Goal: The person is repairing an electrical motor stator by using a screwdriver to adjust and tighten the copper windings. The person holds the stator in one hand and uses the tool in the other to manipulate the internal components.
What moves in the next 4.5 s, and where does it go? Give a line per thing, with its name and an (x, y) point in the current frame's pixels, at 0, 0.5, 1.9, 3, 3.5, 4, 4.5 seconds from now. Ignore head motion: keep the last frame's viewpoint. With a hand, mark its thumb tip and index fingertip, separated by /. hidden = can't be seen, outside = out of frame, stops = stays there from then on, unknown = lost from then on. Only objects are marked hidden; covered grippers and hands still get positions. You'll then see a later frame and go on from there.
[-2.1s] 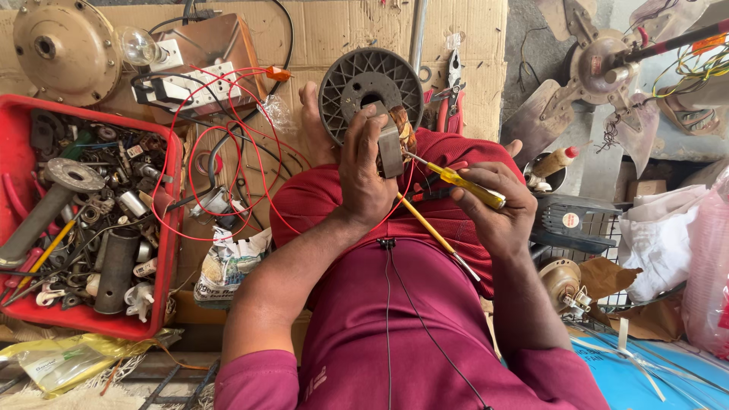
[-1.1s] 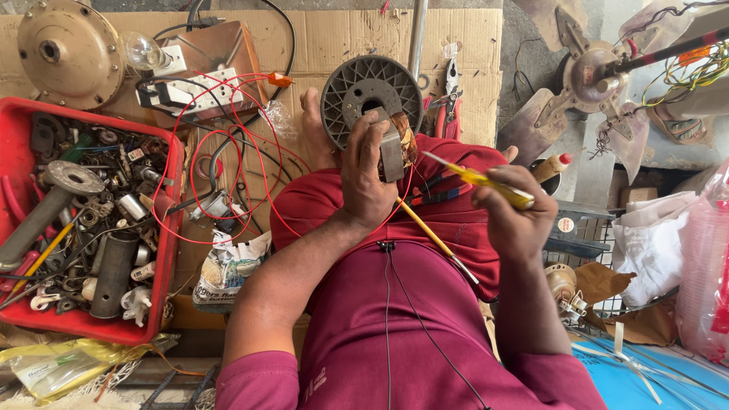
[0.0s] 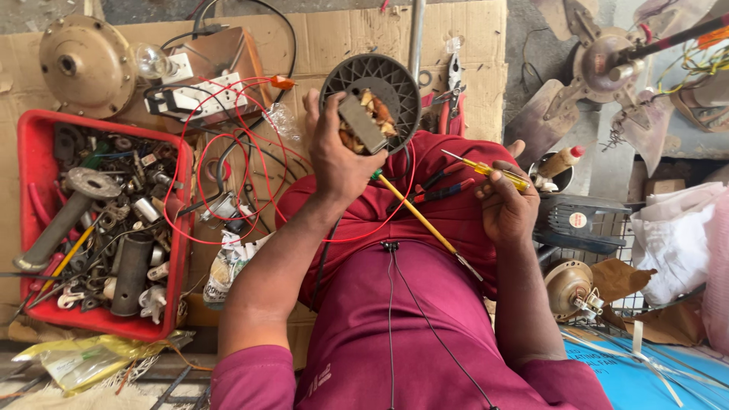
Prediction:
motor stator with copper windings: (363, 122) (363, 115) (371, 111) (376, 102) (380, 102) (381, 102) (374, 100)
short yellow-handled screwdriver: (486, 170) (486, 169) (497, 169) (500, 168) stops
left hand: (383, 149)/(341, 94) (383, 146)/(343, 84) (344, 98)/(336, 88) (336, 87)/(368, 83) (340, 84)/(374, 81) (340, 87)/(374, 83) (333, 84)/(376, 83)
right hand: (498, 174)/(498, 162) (498, 173)/(498, 161) (505, 170)/(505, 158) (509, 166)/(508, 154) (513, 161)/(509, 152) stops

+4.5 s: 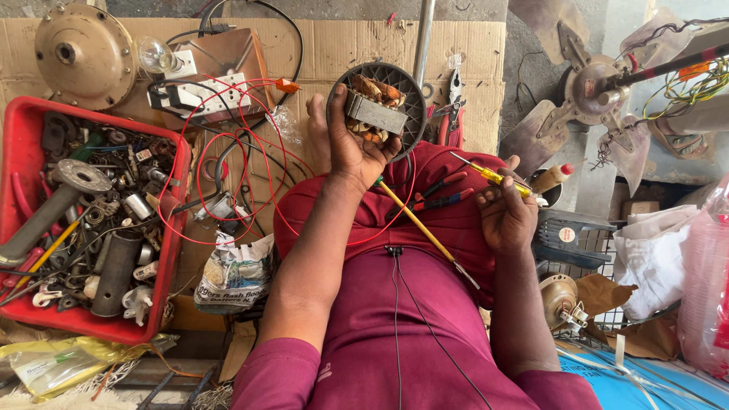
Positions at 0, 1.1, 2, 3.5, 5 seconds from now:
motor stator with copper windings: (375, 109) (391, 115) (393, 118) stops
short yellow-handled screwdriver: (494, 177) (498, 176) (500, 177) (472, 147) (452, 154)
left hand: (336, 91)/(377, 93) (359, 107)/(347, 94) (369, 108)/(382, 96) (389, 124)/(390, 98) (380, 122)/(392, 97)
right hand: (509, 176)/(504, 169) (509, 180)/(511, 167) (508, 182)/(512, 166) (501, 151)/(492, 145) (471, 162)/(468, 149)

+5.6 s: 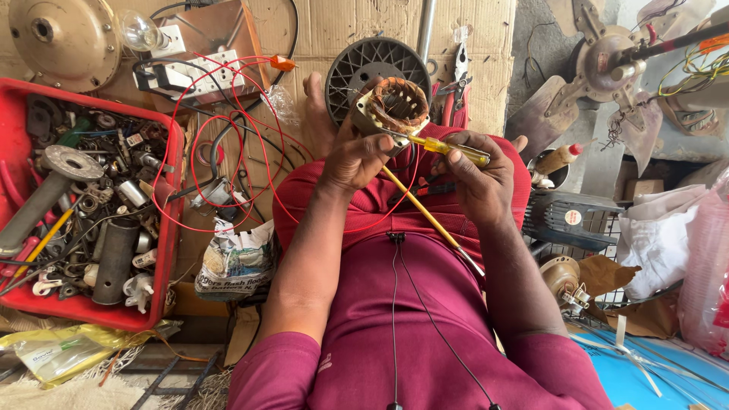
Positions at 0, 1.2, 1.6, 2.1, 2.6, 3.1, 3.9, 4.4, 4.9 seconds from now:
motor stator with copper windings: (392, 113) (391, 100) (394, 93) (400, 90) (405, 89) (407, 91) (403, 104) (394, 113) (390, 115)
short yellow-handled screwdriver: (441, 146) (431, 132) (496, 142) stops
left hand: (388, 142)/(383, 78) (392, 121)/(391, 88) (406, 117)/(388, 74) (418, 109)/(385, 70) (428, 108)/(383, 71) (432, 110)/(386, 70) (418, 137)/(385, 75) (398, 156)/(378, 79) (394, 159)/(375, 80)
right hand: (455, 154)/(451, 140) (441, 149)/(442, 129) (516, 153)/(517, 142) (514, 151)/(511, 143) (513, 149)/(510, 141) (512, 150)/(509, 144) (505, 153)/(513, 143) (512, 153)/(513, 143) (512, 153)/(511, 142)

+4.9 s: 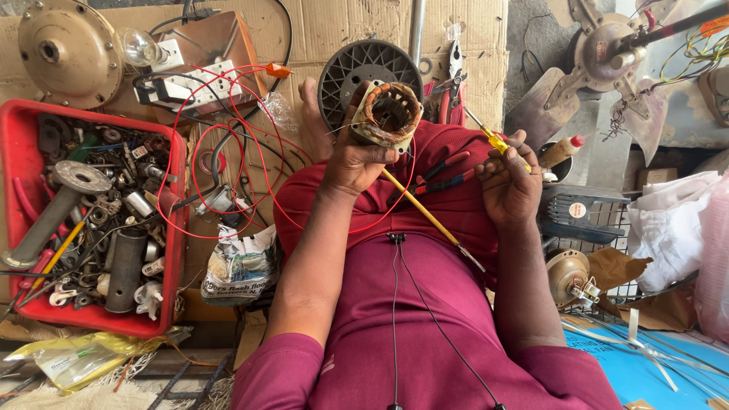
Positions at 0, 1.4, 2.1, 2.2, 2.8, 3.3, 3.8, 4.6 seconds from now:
short yellow-handled screwdriver: (498, 141) (497, 160) (500, 160) (500, 161) (463, 151) (457, 147) (452, 140) (455, 138)
right hand: (513, 147)/(512, 137) (514, 160)/(508, 151) (513, 162)/(511, 152) (500, 166)/(509, 150) (460, 155)/(464, 140) (452, 151)/(454, 137) (450, 141)/(449, 130) (452, 137)/(448, 128)

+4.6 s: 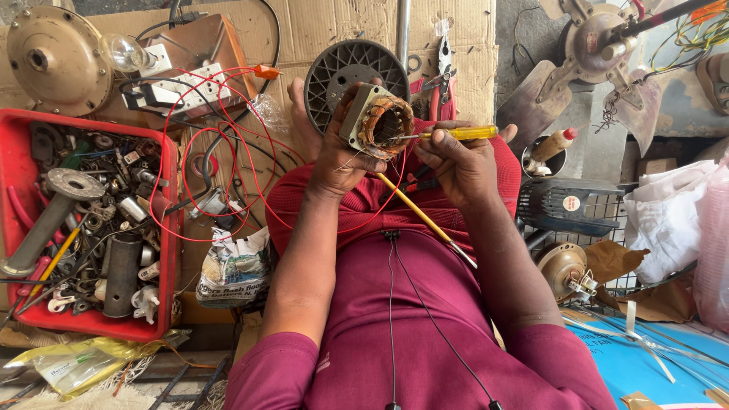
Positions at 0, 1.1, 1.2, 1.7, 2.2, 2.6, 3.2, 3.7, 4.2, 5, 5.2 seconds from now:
motor stator with copper windings: (380, 122) (380, 110) (381, 110) (382, 107) (392, 105) (386, 95) (369, 93) (359, 98) (350, 93) (337, 89) (341, 91)
short yellow-handled screwdriver: (447, 134) (419, 108) (410, 114) (407, 101) (423, 84) (501, 65) (521, 51) (484, 83) (483, 116) (459, 169) (458, 172)
left hand: (382, 168)/(363, 83) (387, 155)/(367, 78) (389, 155)/(369, 79) (386, 142)/(368, 75) (389, 134)/(375, 75) (369, 117)/(362, 75) (348, 109)/(351, 82) (336, 121)/(345, 84) (320, 108)/(341, 79) (304, 97)/(327, 69) (307, 100)/(327, 70)
right hand: (443, 134)/(440, 124) (406, 135)/(401, 118) (407, 140)/(424, 134) (406, 127)/(423, 114) (412, 97)/(429, 96) (462, 57)/(479, 62) (480, 42)/(504, 32) (464, 80)/(468, 77) (471, 111)/(472, 104) (452, 152)/(450, 150) (449, 156)/(447, 153)

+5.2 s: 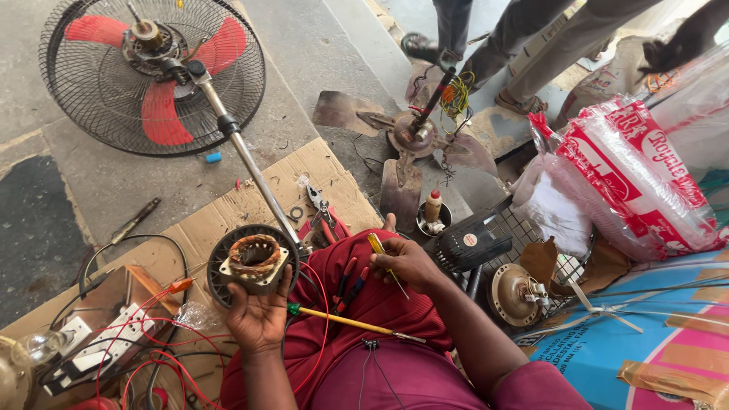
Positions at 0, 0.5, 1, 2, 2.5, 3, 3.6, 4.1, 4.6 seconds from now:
motor stator with copper windings: (255, 262) (259, 260) (260, 261) (265, 276) (275, 272) (284, 266) (285, 262) (282, 262) (266, 271)
short yellow-handled screwdriver: (387, 263) (391, 262) (393, 260) (404, 257) (404, 242) (400, 237) (390, 253) (365, 270) (352, 261)
left hand: (229, 287)/(237, 253) (235, 286)/(232, 255) (224, 287)/(217, 260) (212, 288)/(242, 246) (223, 286)/(247, 246) (241, 276)/(264, 240) (246, 273)/(270, 238) (241, 274)/(268, 238) (216, 288)/(241, 248)
right hand: (372, 256)/(370, 254) (376, 254)/(374, 254) (378, 249)/(375, 250) (394, 242)/(389, 243) (410, 233)/(404, 229) (409, 233)/(404, 225) (396, 256)/(386, 244) (372, 277)/(360, 266) (359, 267)/(352, 257)

